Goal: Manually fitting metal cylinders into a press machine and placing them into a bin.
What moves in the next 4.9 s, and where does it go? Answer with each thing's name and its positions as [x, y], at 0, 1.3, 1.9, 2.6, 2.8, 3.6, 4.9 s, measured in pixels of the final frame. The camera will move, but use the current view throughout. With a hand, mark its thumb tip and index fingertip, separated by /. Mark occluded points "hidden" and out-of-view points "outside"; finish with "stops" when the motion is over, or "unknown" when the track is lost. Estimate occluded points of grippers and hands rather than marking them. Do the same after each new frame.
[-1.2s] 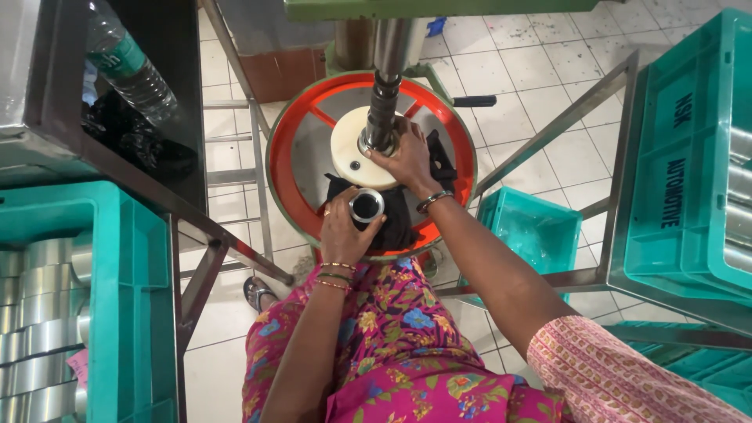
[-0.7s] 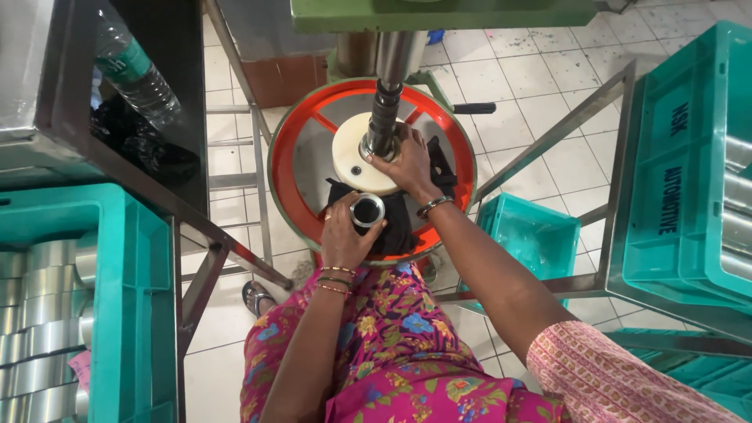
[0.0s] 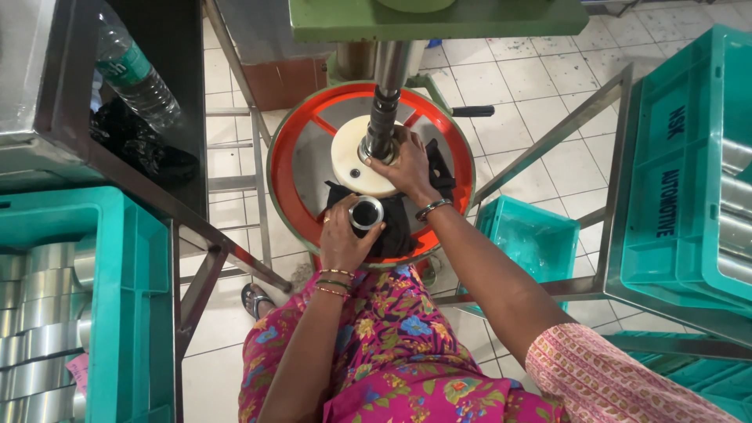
short steel cylinder sleeve: [365, 214] [366, 214] [365, 215] [366, 215] [366, 215] [364, 212] [342, 188]
left hand: [382, 224]/[355, 198] [382, 225]/[355, 199] [382, 226]/[356, 201] [383, 226]/[356, 201] [383, 226]/[357, 201] [382, 223]/[354, 197] [364, 196]/[325, 169]

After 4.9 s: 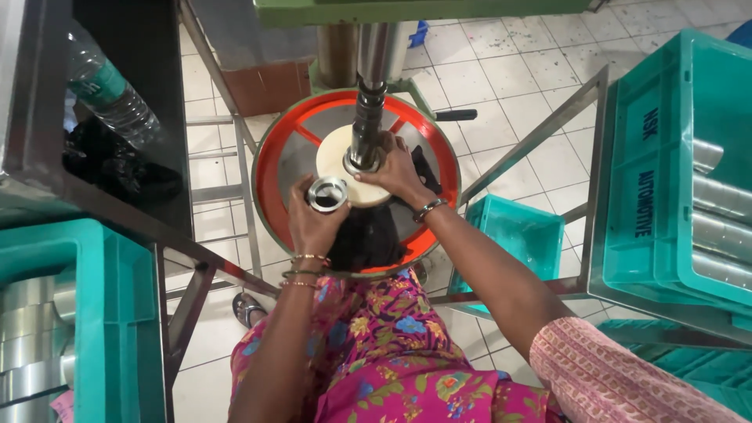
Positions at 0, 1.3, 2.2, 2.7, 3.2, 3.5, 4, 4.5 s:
short steel cylinder sleeve: [362, 162] [407, 158] [743, 134] hidden hidden hidden hidden hidden
short steel cylinder sleeve: [327, 195] [368, 160] [358, 150] [358, 150] [358, 150] [372, 156] [370, 156] [369, 143]
left hand: [348, 203]/[308, 177] [383, 175]/[353, 130] [293, 223]/[276, 208] [305, 224]/[290, 212] [350, 235]/[343, 223] [332, 303]/[323, 284] unknown
right hand: [357, 179]/[374, 134] [419, 155]/[419, 149] outside [704, 133]/[703, 135] [434, 160]/[437, 132] [376, 174]/[378, 134] [370, 170]/[380, 130] [367, 157]/[374, 120]

